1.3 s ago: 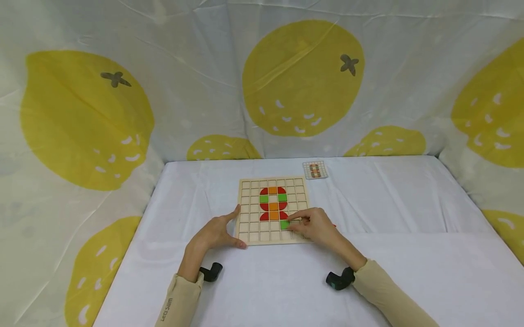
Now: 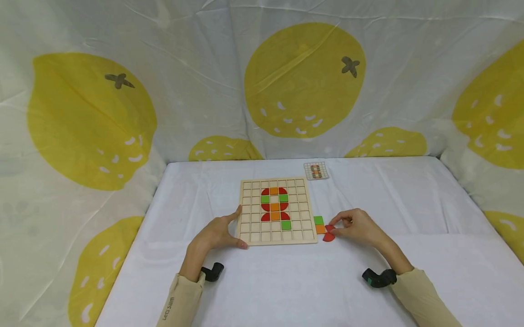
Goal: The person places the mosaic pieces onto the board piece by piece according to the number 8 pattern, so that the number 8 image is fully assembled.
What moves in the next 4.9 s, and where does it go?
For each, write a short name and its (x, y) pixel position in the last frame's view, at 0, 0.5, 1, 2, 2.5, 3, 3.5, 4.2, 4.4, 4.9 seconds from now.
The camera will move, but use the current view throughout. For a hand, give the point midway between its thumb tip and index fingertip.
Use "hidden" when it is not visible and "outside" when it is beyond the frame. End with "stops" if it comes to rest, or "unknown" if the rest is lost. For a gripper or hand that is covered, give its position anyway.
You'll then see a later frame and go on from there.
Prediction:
red quarter-circle tile: (330, 228) (332, 227) (332, 225) (343, 226) (342, 224) (303, 228) (289, 234) stops
right hand: (327, 231) (327, 230) (326, 227) (339, 231) (337, 229) (296, 231) (284, 237) (281, 235) (286, 230) (314, 225)

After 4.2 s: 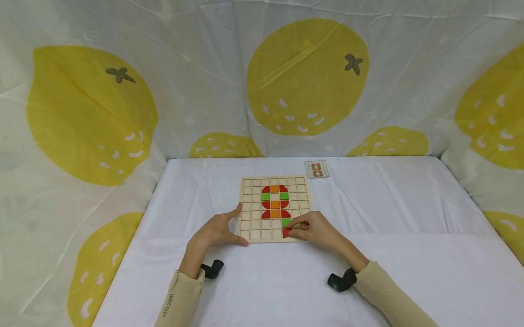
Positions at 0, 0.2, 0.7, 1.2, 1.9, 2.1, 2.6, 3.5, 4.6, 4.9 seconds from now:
orange square tile: (321, 228) (321, 228) (321, 228) (321, 227) (325, 225) (324, 223) (297, 229) (278, 233) stops
right hand: (282, 233) (287, 228) (315, 223) (315, 229) (323, 227) (322, 226) (295, 231) (275, 236) (315, 222) (319, 218)

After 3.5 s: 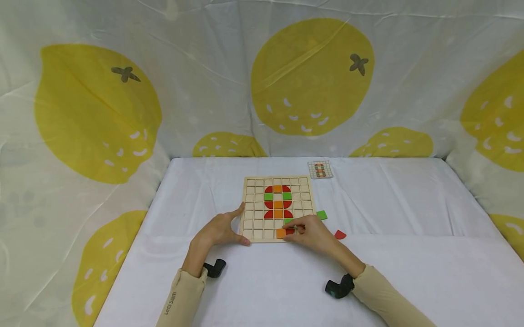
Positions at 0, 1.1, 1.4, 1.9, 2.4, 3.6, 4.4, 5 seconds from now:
green square tile: (322, 215) (322, 215) (322, 215) (324, 216) (326, 216) (271, 223) stops
right hand: (277, 236) (318, 223) (322, 219) (321, 218) (324, 220) (266, 225) (264, 225) (312, 223)

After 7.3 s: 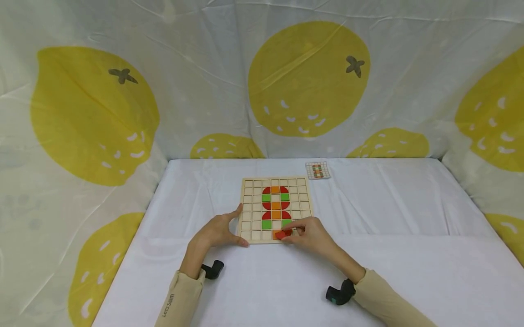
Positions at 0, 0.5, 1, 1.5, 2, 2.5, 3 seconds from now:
red quarter-circle tile: (280, 234) (267, 237) stops
right hand: (277, 237) (264, 239) (262, 236) (262, 236) (261, 236) (263, 236) (275, 231)

